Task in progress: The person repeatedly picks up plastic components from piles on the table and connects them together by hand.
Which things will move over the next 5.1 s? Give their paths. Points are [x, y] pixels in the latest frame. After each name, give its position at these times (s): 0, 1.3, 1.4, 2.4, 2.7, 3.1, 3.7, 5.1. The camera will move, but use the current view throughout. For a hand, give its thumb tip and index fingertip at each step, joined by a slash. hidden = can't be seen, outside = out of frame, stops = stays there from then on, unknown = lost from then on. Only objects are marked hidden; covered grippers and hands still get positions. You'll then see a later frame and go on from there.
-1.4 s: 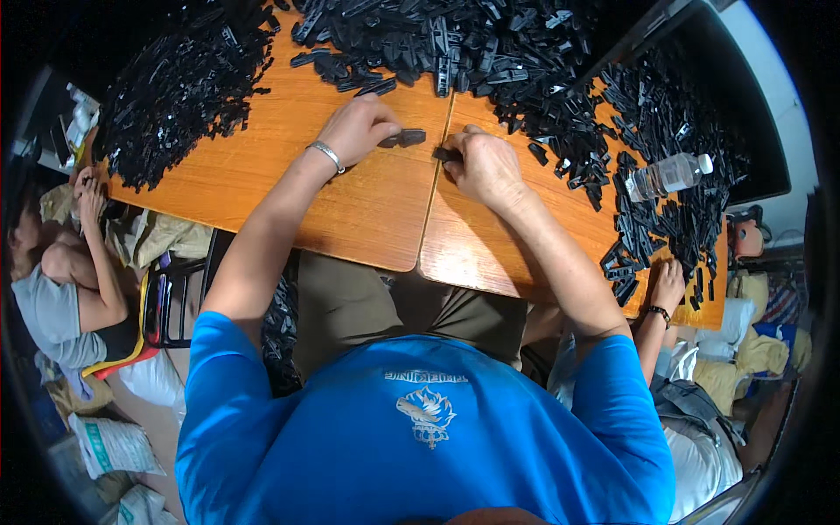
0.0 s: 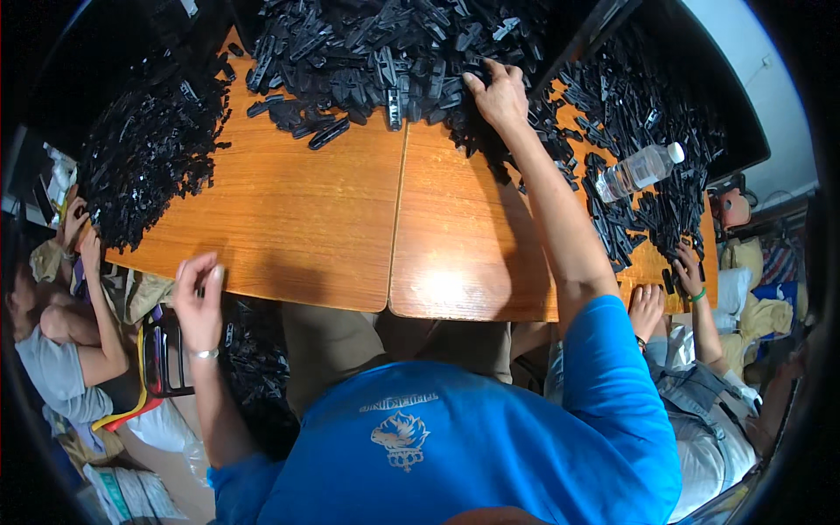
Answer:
heap of black plastic parts: [407, 59] [394, 98] [401, 101] [418, 79] [408, 79] [413, 79] [415, 79] [426, 106]
left hand: [218, 271]/[213, 258] [301, 157]/[279, 127] [302, 154]/[279, 124] [284, 156]/[269, 130] [278, 161]/[262, 134] [276, 162]/[260, 135] [279, 157]/[265, 130] [286, 154]/[275, 129]
right hand: [468, 77]/[486, 62] [419, 74]/[441, 63] [402, 81]/[427, 65] [567, 86]/[567, 89] [532, 78]/[527, 67] [523, 84]/[516, 78] [528, 121]/[521, 112] [548, 153]/[553, 149]

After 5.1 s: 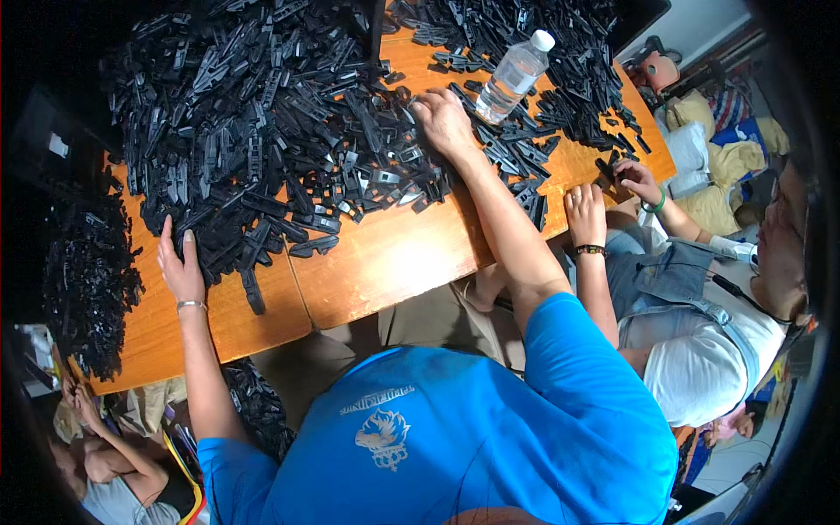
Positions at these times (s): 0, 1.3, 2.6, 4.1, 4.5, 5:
heap of black plastic parts: [269, 131] [259, 195] stops
long black plastic clip: [314, 245] [314, 245] [277, 278] [277, 295] [227, 360] hidden
small black plastic cap: hidden hidden [344, 229] [288, 282] [237, 349] hidden
long black plastic clip: [252, 291] [252, 291] [252, 291] [252, 291] [252, 291] [234, 296]
left hand: [186, 233]/[169, 217] [261, 274]/[251, 255] [277, 289]/[266, 277] [278, 305]/[266, 300] [226, 369]/[220, 354] [242, 303]/[229, 295]
right hand: [414, 106]/[421, 99] [365, 233]/[358, 223] [357, 232]/[345, 217] [299, 286]/[286, 276] [296, 291]/[290, 285] [353, 236]/[341, 218]

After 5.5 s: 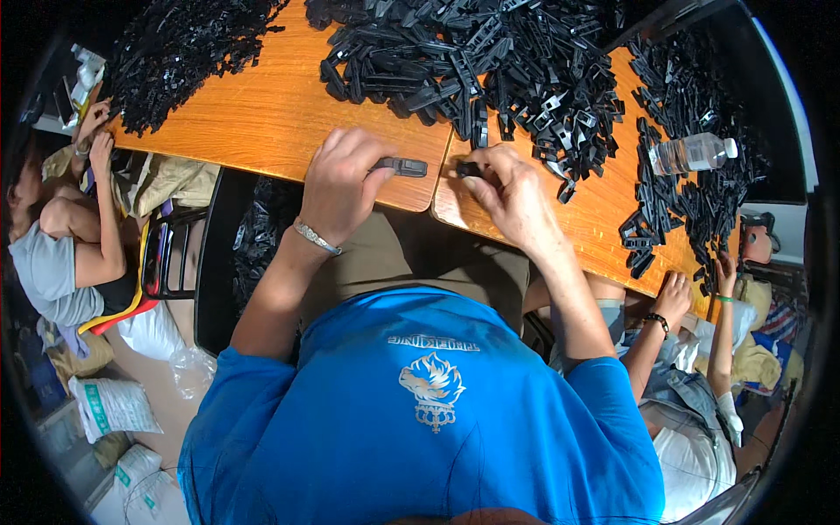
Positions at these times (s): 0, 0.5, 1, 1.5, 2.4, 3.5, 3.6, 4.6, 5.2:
long black plastic clip: [399, 167] [396, 164] [399, 164] [322, 190] hidden hidden hidden hidden hidden
small black plastic cap: [469, 169] [435, 201] [425, 161] [340, 190] hidden hidden hidden hidden hidden
long black plastic clip: hidden hidden hidden hidden hidden hidden hidden [427, 149] [404, 168]
small black plastic cap: hidden hidden hidden hidden hidden hidden hidden [503, 142] [493, 169]
left hand: [387, 169]/[389, 155] [419, 202]/[415, 193] [390, 174]/[385, 157] [307, 196]/[313, 178] [389, 163]/[386, 148] [278, 173]/[286, 155] [264, 164]/[274, 144] [413, 157]/[413, 146] [409, 180]/[414, 142]
right hand: [471, 183]/[470, 163] [431, 213]/[426, 185] [431, 177]/[433, 155] [392, 187]/[394, 175] [475, 176]/[482, 158] [480, 160]/[476, 144] [505, 150]/[502, 135] [501, 150]/[508, 138] [494, 180]/[497, 162]

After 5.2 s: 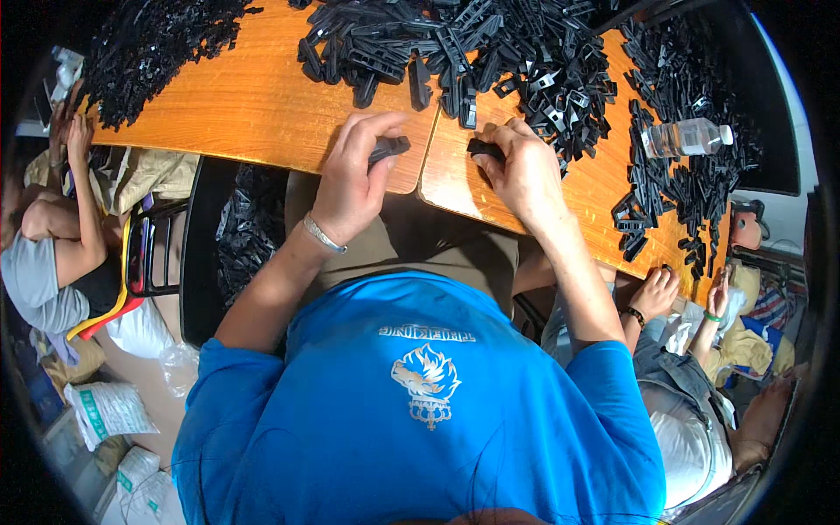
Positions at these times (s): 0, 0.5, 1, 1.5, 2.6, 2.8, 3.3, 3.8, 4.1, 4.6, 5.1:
long black plastic clip: [387, 148] [364, 142] [366, 142] [295, 177] hidden hidden hidden hidden hidden hidden hidden
small black plastic cap: [482, 148] [396, 139] [397, 134] hidden hidden hidden hidden hidden hidden hidden hidden
long black plastic clip: [419, 83] [419, 83] [419, 83] [419, 83] [435, 128] [432, 138] [405, 148] [394, 143] hidden hidden hidden
small black plastic cap: hidden hidden hidden hidden [484, 115] [473, 140] [433, 144] [410, 138] hidden hidden hidden
long black plastic clip: hidden hidden hidden hidden hidden hidden hidden hidden [454, 94] [455, 98] [469, 129]
left hand: [393, 161]/[398, 121] [353, 155]/[348, 129] [356, 154]/[349, 139] [268, 189]/[276, 166] [421, 141]/[420, 129] [420, 159]/[417, 147] [396, 156]/[391, 140] [397, 150]/[389, 139] [254, 193]/[259, 168] [436, 82]/[455, 76] [450, 123]/[446, 114]
right hand: [482, 161]/[486, 141] [405, 153]/[405, 128] [405, 146]/[398, 122] [365, 185]/[366, 171] [494, 131]/[491, 114] [485, 155]/[478, 137] [441, 158]/[444, 137] [420, 151]/[413, 131] [455, 161]/[447, 149] [531, 141]/[522, 124] [498, 161]/[504, 140]

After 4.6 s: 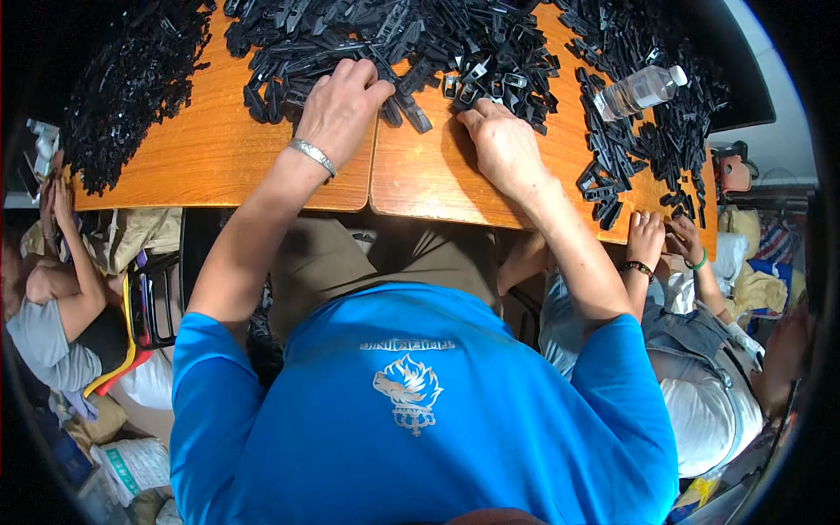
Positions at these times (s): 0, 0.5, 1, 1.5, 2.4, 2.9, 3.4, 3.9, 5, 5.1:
long black plastic clip: [390, 110] [408, 136] [403, 138] [391, 139] [401, 151] [337, 193] hidden hidden hidden hidden
small black plastic cap: hidden [444, 148] [445, 155] [420, 185] [425, 147] [355, 195] hidden hidden hidden hidden
long black plastic clip: [412, 112] [412, 112] [412, 112] [412, 112] [412, 112] [412, 112] [416, 116] [427, 149] [402, 159] [394, 153]
small black plastic cap: hidden hidden hidden hidden hidden hidden [486, 133] [458, 128] [418, 157] [409, 150]
left hand: [370, 100]/[387, 89] [391, 134]/[385, 127] [386, 133]/[387, 122] [410, 191]/[407, 187] [386, 159]/[384, 143] [318, 197]/[321, 185] [397, 114]/[413, 102] [417, 159]/[419, 140] [396, 166]/[392, 157] [396, 160]/[391, 152]
right hand: [476, 134]/[464, 119] [446, 160]/[447, 139] [438, 168]/[439, 140] [420, 199]/[423, 174] [432, 160]/[430, 141] [401, 189]/[396, 174] [495, 148]/[489, 134] [439, 141]/[455, 120] [417, 171]/[419, 153] [408, 163]/[411, 148]

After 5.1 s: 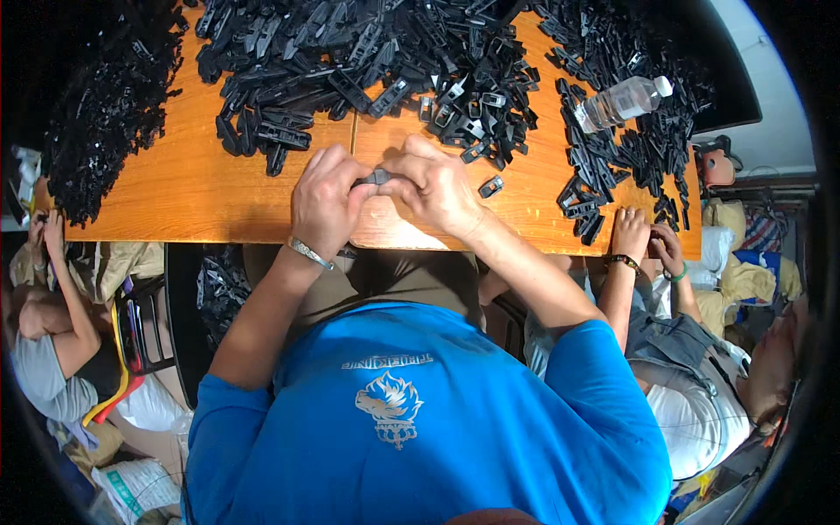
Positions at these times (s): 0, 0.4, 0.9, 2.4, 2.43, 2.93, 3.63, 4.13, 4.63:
long black plastic clip: [371, 179] [239, 238] hidden hidden hidden hidden hidden hidden hidden
long black plastic clip: [388, 97] [388, 97] hidden [370, 162] [369, 163] [295, 209] hidden hidden hidden
small black plastic cap: hidden hidden hidden [397, 155] [396, 155] [312, 204] hidden hidden hidden
long black plastic clip: hidden hidden hidden hidden hidden hidden [298, 129] [338, 163] [332, 180]
small black plastic cap: hidden hidden hidden hidden hidden hidden [436, 155] [404, 169] [358, 174]
left hand: [373, 187]/[368, 179] [233, 223]/[235, 201] [400, 95]/[396, 81] [362, 170]/[356, 160] [362, 171]/[356, 160] [283, 221]/[281, 206] [292, 138]/[294, 117] [326, 152]/[344, 141] [326, 192]/[323, 170]
right hand: [386, 189]/[388, 174] [445, 151]/[444, 139] [454, 114]/[440, 102] [403, 167]/[403, 148] [402, 167]/[402, 148] [388, 196]/[386, 182] [440, 161]/[437, 147] [412, 178]/[413, 163] [368, 186]/[365, 165]

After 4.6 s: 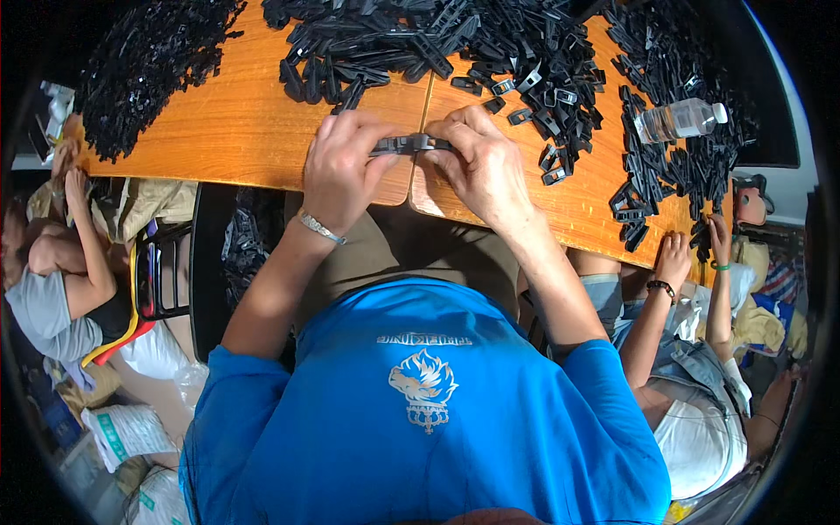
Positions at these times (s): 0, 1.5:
left hand: [388, 156]/[389, 132] [349, 122]/[341, 111]
right hand: [434, 156]/[434, 134] [549, 169]/[550, 153]

